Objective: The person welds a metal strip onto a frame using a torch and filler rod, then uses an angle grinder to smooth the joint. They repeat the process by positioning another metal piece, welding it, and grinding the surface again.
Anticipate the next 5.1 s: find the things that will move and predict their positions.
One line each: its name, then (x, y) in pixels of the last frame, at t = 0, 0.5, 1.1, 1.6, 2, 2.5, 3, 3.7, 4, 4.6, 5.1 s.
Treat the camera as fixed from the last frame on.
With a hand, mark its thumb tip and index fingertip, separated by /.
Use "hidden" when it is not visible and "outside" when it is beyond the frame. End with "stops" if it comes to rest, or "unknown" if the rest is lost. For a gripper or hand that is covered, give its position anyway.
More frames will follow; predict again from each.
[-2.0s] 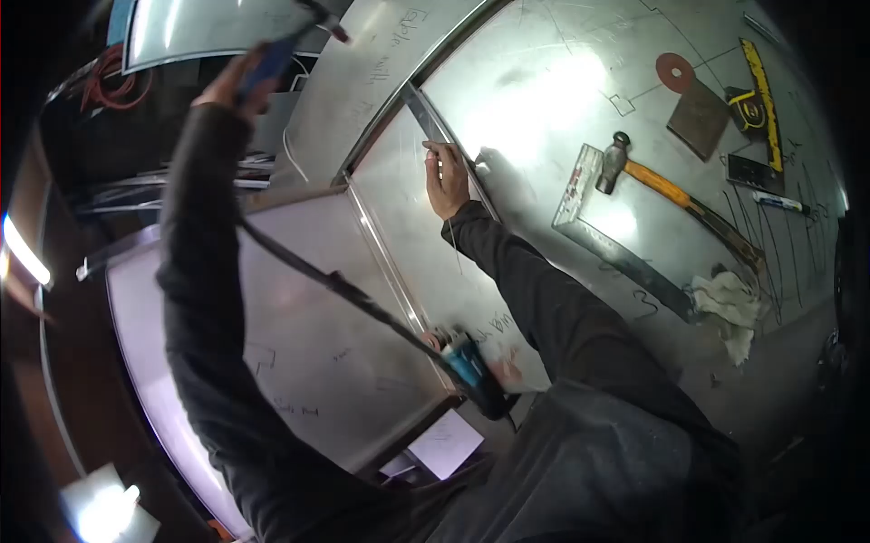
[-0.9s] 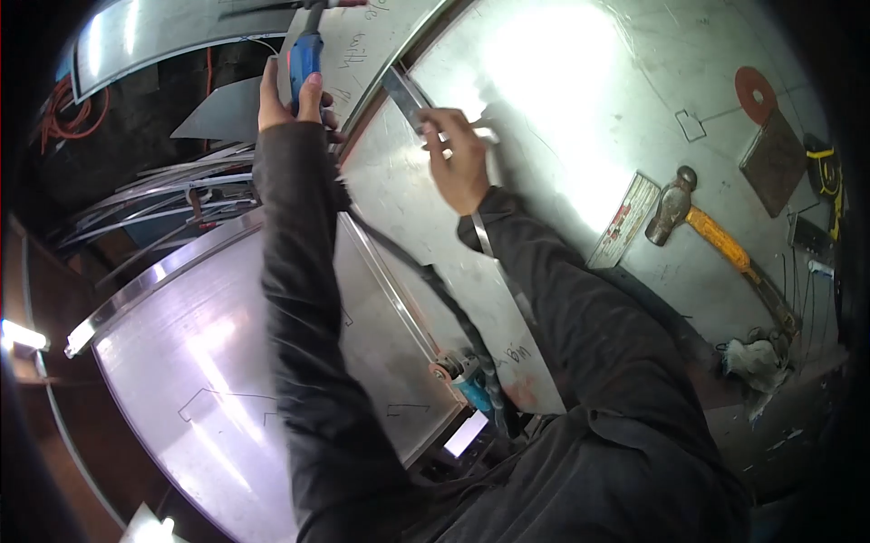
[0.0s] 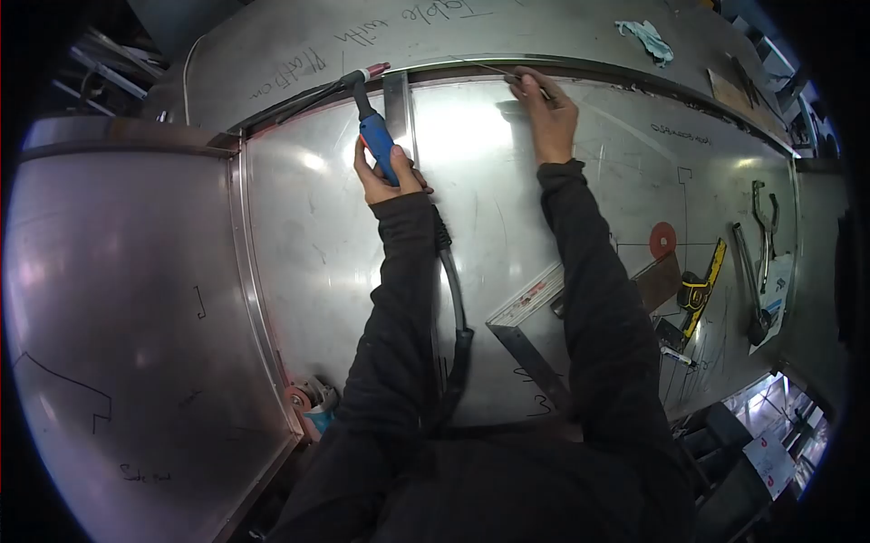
blue-handled TIG welding torch: (374, 133) outside (431, 37) (410, 59) stops
thin metal filler rod: (523, 80) (412, 242) (394, 235) (412, 230) (411, 218) (407, 239) (406, 228) (414, 227) (384, 251) (415, 223) (399, 238)
right hand: (527, 77)/(521, 70) (427, 164)/(430, 149) (407, 170)/(419, 144) (431, 165)/(435, 147) (422, 166)/(427, 151) (418, 169)/(428, 152) (420, 167)/(427, 151) (425, 167)/(427, 161) (395, 175)/(391, 177) (425, 167)/(424, 167) (411, 169)/(402, 177)

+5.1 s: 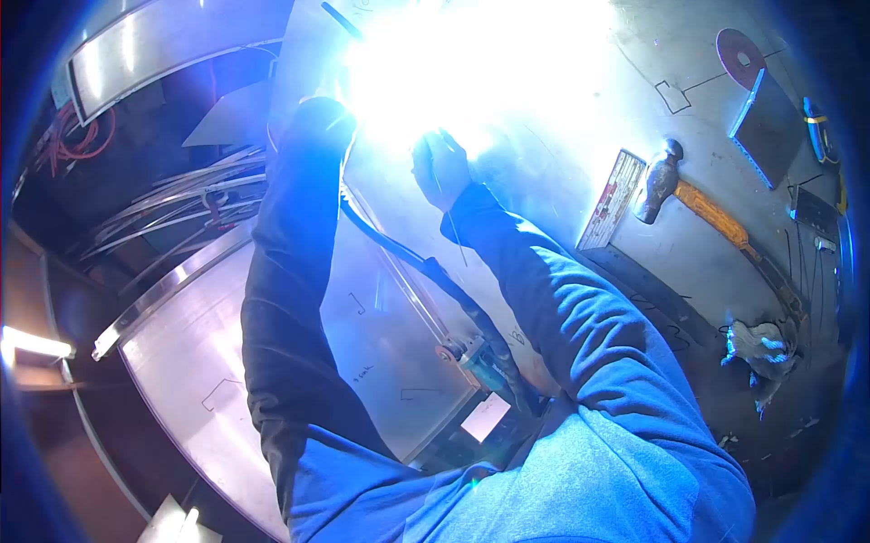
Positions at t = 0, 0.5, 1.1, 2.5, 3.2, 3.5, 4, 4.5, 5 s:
blue-handled TIG welding torch: (348, 77) (352, 77) (353, 76) (285, 301) (372, 146) stops
left hand: (356, 91)/(338, 64) (356, 95)/(338, 65) (359, 91)/(341, 59) (248, 315)/(251, 280) (384, 154)/(360, 147) stops
right hand: (417, 145)/(421, 154) (417, 138)/(421, 144) (416, 140)/(419, 142) (404, 184)/(397, 171) (409, 173)/(402, 164) (411, 174)/(407, 160) stops

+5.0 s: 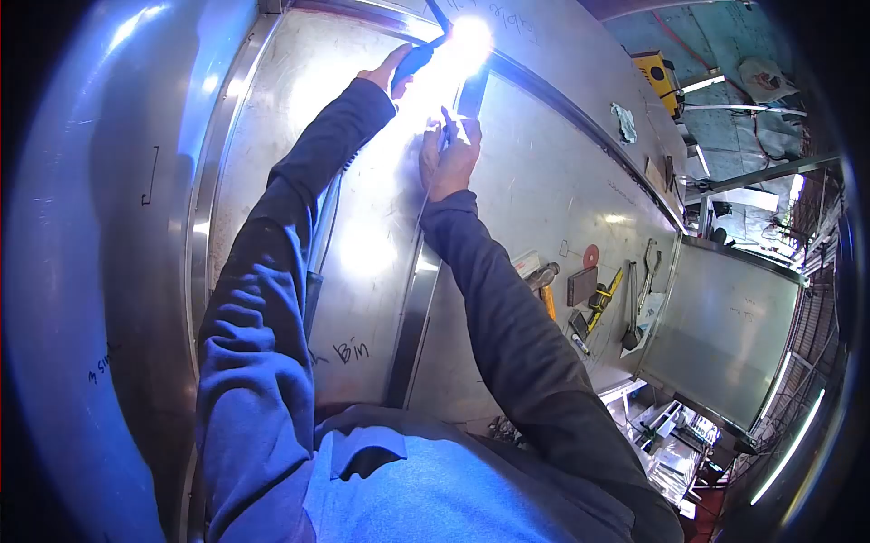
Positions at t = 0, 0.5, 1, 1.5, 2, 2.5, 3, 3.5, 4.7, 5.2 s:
blue-handled TIG welding torch: (413, 60) (410, 58) (412, 61) (414, 62) (388, 44) (480, 407) outside outside (814, 200) (465, 87)
thin metal filler rod: (435, 167) (446, 159) (441, 166) (446, 158) (451, 154) (500, 260) (600, 371) (588, 378) (664, 254) (605, 111)
left hand: (414, 80)/(410, 44) (410, 78)/(394, 38) (403, 86)/(407, 48) (412, 81)/(406, 42) (395, 59)/(387, 45) (486, 464)/(434, 370) outside outside unknown
right hand: (437, 125)/(445, 114) (447, 121)/(445, 109) (444, 121)/(445, 118) (448, 119)/(446, 122) (451, 123)/(453, 127) (503, 216)/(498, 206) (607, 349)/(604, 341) (584, 364)/(578, 355) (665, 252)/(660, 239) (599, 102)/(584, 93)

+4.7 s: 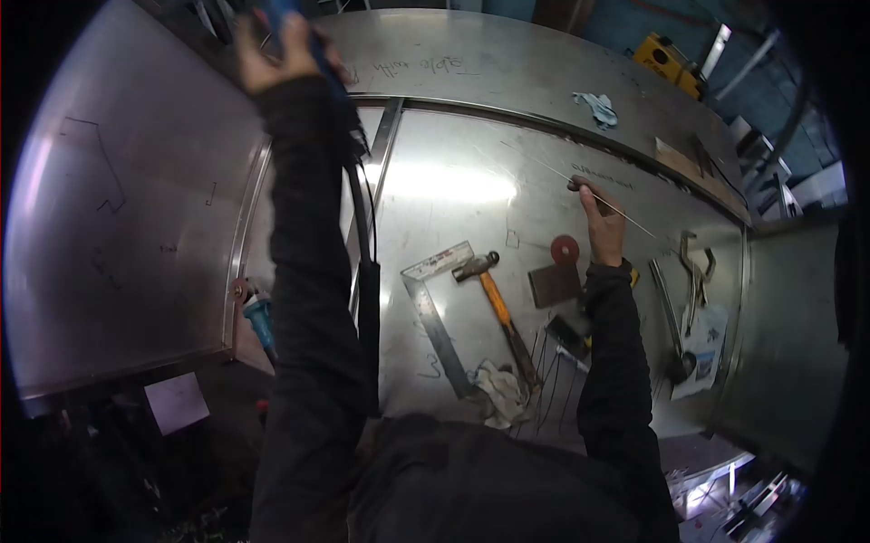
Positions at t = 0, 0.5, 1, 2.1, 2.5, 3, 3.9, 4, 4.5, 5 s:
blue-handled TIG welding torch: (285, 16) (362, 128) (372, 124) stops
thin metal filler rod: (591, 194) (500, 94) (487, 98) (459, 101) (455, 150) (448, 149) stops
left hand: (303, 17)/(265, 11) (374, 134)/(347, 127) (378, 132)/(356, 120) stops
right hand: (585, 188)/(578, 178) (482, 89)/(475, 90) (464, 95)/(457, 94) (452, 96)/(456, 97) (438, 118)/(433, 125) (441, 128)/(431, 121) (447, 126)/(434, 121) (447, 126)/(434, 121) (443, 127)/(434, 120) (440, 128)/(432, 122)

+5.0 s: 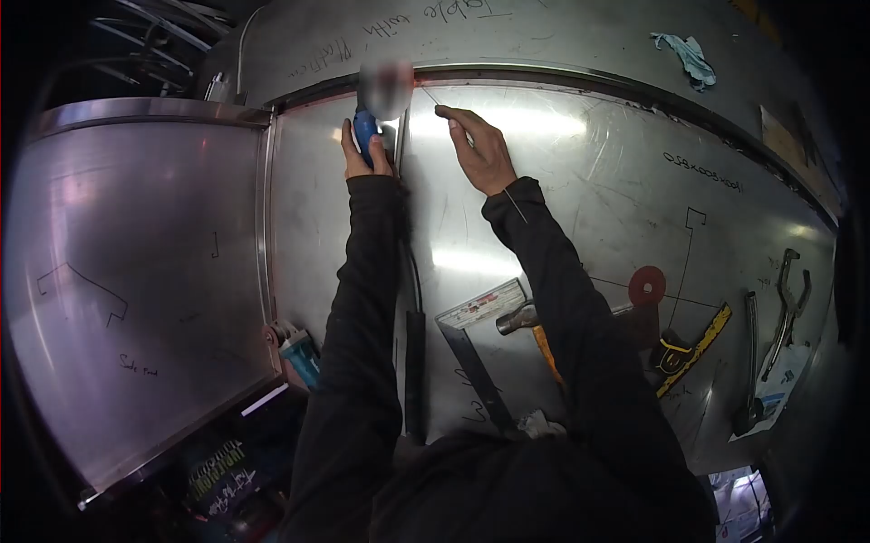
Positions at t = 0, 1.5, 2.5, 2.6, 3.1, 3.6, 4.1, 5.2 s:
thin metal filler rod: (474, 147) (460, 70) (459, 115) stops
right hand: (455, 122)/(444, 110) (451, 57)/(438, 63) (421, 101)/(415, 93) stops

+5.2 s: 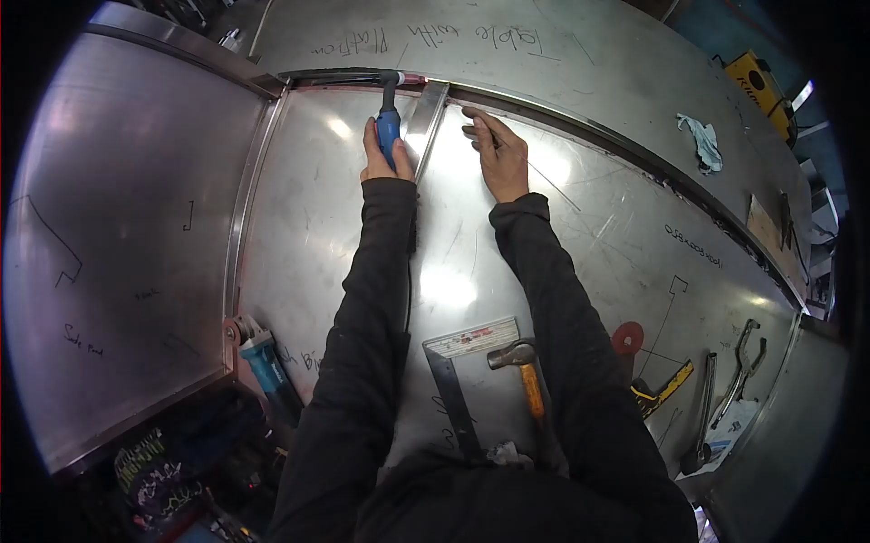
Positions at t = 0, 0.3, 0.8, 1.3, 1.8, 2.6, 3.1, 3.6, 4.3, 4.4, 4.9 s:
blue-handled TIG welding torch: (387, 129) (386, 129) (376, 138) (275, 520) outside (207, 484) (157, 441) (102, 337) (191, 231) (184, 249) (169, 291)
thin metal filler rod: (507, 145) (524, 152) (538, 230) (494, 509) (454, 542) (365, 504) (339, 455) (327, 493) (227, 468) (204, 459) hidden
left hand: (396, 141)/(364, 119) (395, 141)/(359, 123) (391, 148)/(347, 139) (294, 541)/(250, 506) outside (210, 493)/(209, 483) (160, 448)/(161, 441) (104, 344)/(104, 334) (185, 245)/(180, 227) (188, 269)/(181, 249) (186, 344)/(190, 337)
right hand: (478, 120)/(468, 111) (494, 115)/(482, 104) (513, 176)/(512, 160) (489, 502)/(498, 493) (442, 531)/(439, 520) (352, 492)/(353, 486) (326, 440)/(333, 432) (324, 480)/(327, 489) (227, 453)/(230, 450) (196, 439)/(197, 435) (199, 397)/(200, 386)

